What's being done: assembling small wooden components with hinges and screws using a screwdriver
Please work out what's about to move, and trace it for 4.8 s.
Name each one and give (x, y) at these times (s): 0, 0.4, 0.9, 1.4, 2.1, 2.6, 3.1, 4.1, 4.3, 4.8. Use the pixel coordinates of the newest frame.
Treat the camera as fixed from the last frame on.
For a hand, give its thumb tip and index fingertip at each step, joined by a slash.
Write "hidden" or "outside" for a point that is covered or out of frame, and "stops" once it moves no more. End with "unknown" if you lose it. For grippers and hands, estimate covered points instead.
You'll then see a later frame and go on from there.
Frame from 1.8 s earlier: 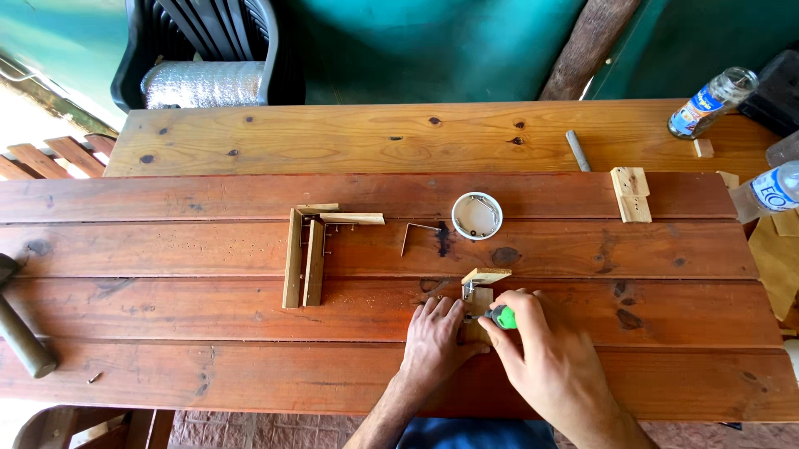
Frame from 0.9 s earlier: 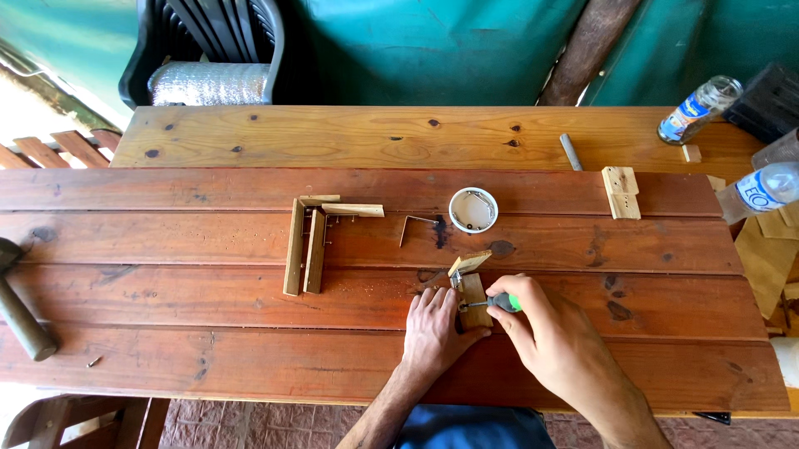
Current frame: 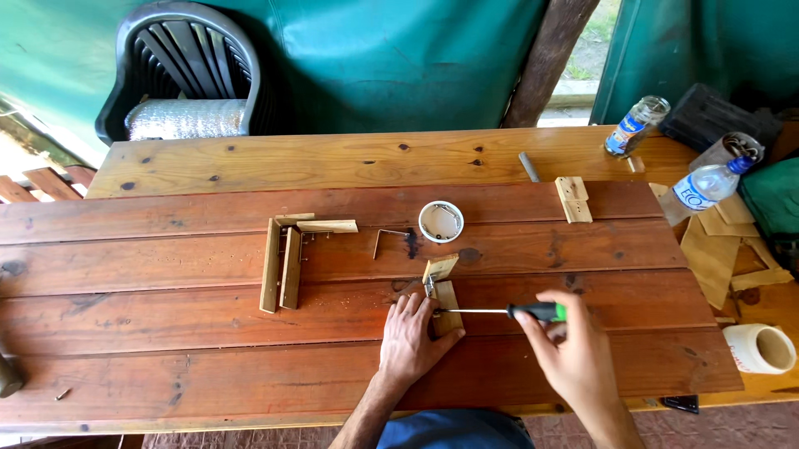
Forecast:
green and black screwdriver: (509, 311) (579, 312) (565, 311) stops
left hand: (463, 331)/(436, 313) (446, 322)/(434, 315) (444, 321)/(426, 304) (443, 321)/(429, 303) (448, 319)/(433, 304) (449, 313)/(435, 303) (448, 310)/(435, 299) (444, 309)/(435, 299) (451, 314)/(437, 299) (440, 307)/(411, 288)
right hand: (521, 324)/(541, 302) (584, 335)/(605, 334) (515, 348)/(516, 342) (555, 351)/(557, 344) (658, 406)/(698, 388) unknown

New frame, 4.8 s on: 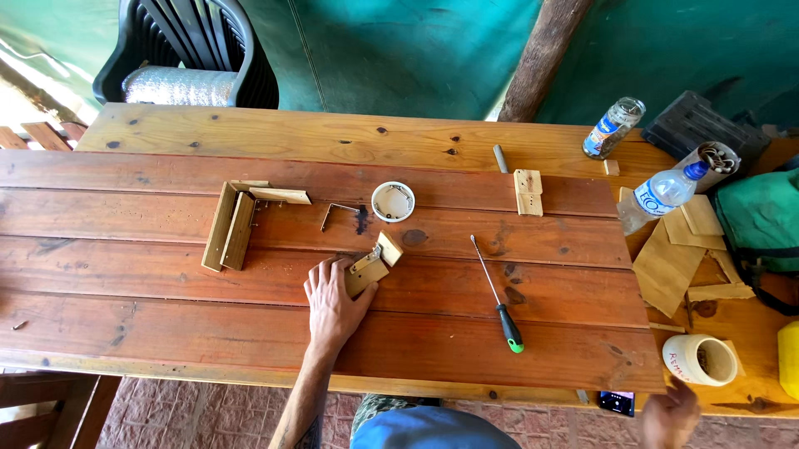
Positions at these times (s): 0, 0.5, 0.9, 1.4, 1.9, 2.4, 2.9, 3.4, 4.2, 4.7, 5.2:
L-shaped wooden assembly with bracket: (373, 263) (384, 267) (384, 273) (310, 307) (323, 292) (339, 281) (281, 247) (270, 218) (266, 227) stops
metal angle bracket: (333, 206) (333, 206) (333, 206) (333, 206) (333, 206) (333, 206) (333, 206) (333, 206) (333, 206) (352, 258) (331, 278)
long drilled wooden piece: (529, 198) (529, 198) (529, 198) (529, 198) (529, 198) (529, 198) (529, 198) (529, 198) (529, 198) (529, 198) (548, 227)
left hand: (374, 285)/(350, 264) (367, 284)/(355, 257) (349, 283)/(349, 269) (317, 268)/(319, 264) (313, 269)/(321, 253) (289, 342)/(318, 279) (251, 298)/(260, 275) (248, 273)/(249, 252) (333, 287)/(323, 250) (330, 260)/(330, 247) (317, 263)/(322, 256)
right hand: (666, 397)/(673, 375) (666, 341)/(674, 333) (448, 306)/(445, 292) (331, 333)/(330, 323) (337, 276)/(340, 261) (373, 281)/(379, 267) (305, 244)/(306, 236) (299, 227)/(301, 207) (432, 301)/(428, 293) (521, 292)/(524, 277) (532, 244)/(537, 234)

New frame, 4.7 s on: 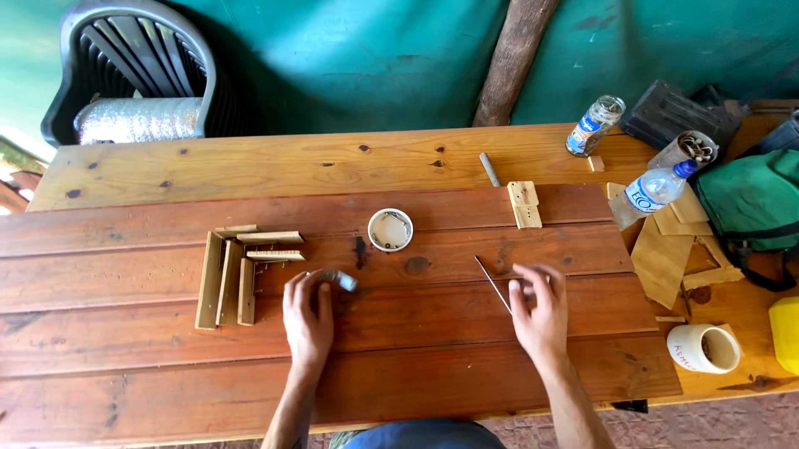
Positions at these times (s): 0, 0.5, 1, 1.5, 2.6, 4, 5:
metal angle bracket: (342, 279) (324, 304) (315, 298) (318, 297) (373, 293) (381, 296) (380, 296)
short drilled wooden piece: (526, 193) (526, 193) (503, 232) (447, 260) (394, 305) stops
long drilled wooden piece: (526, 210) (528, 216) (502, 239) (441, 264) (430, 271) stops
left hand: (321, 286)/(319, 273) (308, 292)/(312, 283) (308, 293)/(317, 284) (309, 296)/(315, 283) (374, 297)/(379, 287) (385, 308)/(376, 291) (388, 311)/(376, 293)
right hand: (514, 285)/(515, 270) (516, 235)/(518, 224) (503, 259)/(516, 250) (447, 287)/(455, 277) (398, 326)/(399, 310) (399, 320)/(401, 311) (382, 219)/(381, 214)

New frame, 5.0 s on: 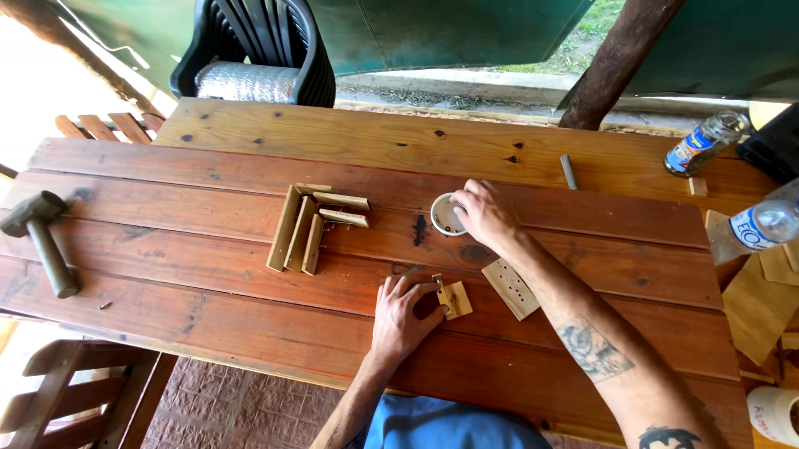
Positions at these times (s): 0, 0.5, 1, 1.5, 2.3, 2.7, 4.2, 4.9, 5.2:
green and black screwdriver: (571, 319) (571, 319) (571, 319) (571, 319) (571, 319) (584, 323) (465, 277) (463, 281) (459, 285)
right hand: (459, 212)/(459, 207) (458, 208)/(461, 208) (453, 279)/(445, 278) (441, 293)/(442, 291) (505, 296)/(505, 289) (599, 359)/(598, 323) (475, 278)/(486, 245) (465, 278)/(478, 250) (475, 283)/(460, 254)

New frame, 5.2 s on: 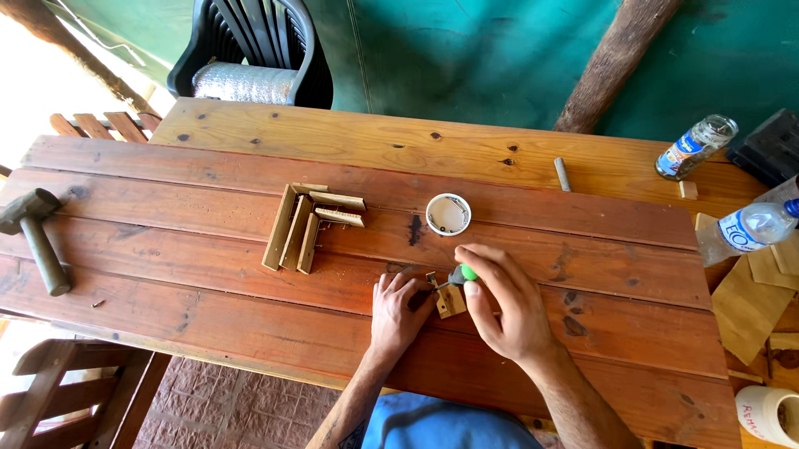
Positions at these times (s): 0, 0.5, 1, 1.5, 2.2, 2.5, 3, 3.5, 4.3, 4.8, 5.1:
green and black screwdriver: (454, 278) (446, 279) (439, 290) (447, 286) (450, 287) (452, 287) (444, 287) (448, 276) (449, 281) (440, 286) (448, 277)
right hand: (470, 279)/(456, 250) (455, 285)/(444, 267) (443, 300)/(426, 283) (448, 299)/(439, 281) (454, 300)/(455, 284) (456, 296)/(456, 283) (445, 298)/(444, 283) (444, 290)/(427, 279) (442, 292)/(430, 278) (440, 291)/(428, 277) (453, 280)/(447, 262)

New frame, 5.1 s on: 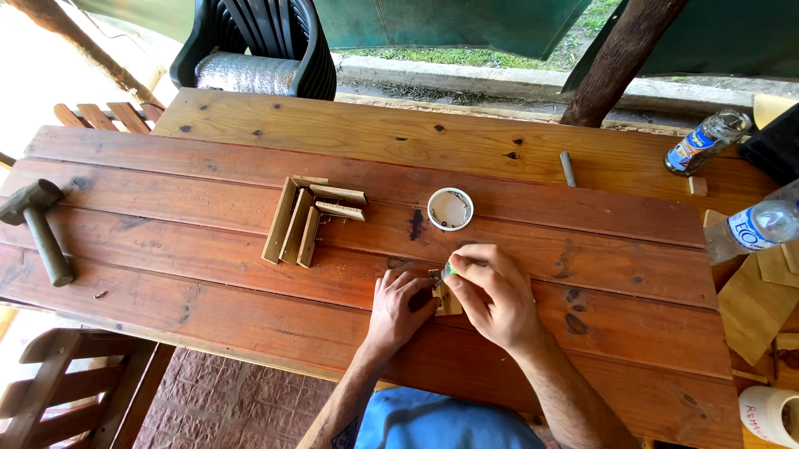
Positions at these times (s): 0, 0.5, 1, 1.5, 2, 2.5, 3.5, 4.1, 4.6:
green and black screwdriver: (446, 274) (442, 282) (434, 284) (426, 286) (430, 282) (426, 281) (420, 286) (428, 282) (429, 283)
left hand: (438, 301)/(435, 284) (439, 299)/(430, 285) (435, 296)/(429, 287) (430, 298)/(426, 290) stops
right hand: (451, 277)/(446, 258) (432, 304)/(435, 289) (432, 293)/(427, 277) (421, 306)/(420, 290) (425, 298)/(420, 292) (435, 292)/(426, 282) (425, 299)/(425, 289) (433, 294)/(421, 288) (426, 297)/(422, 292)

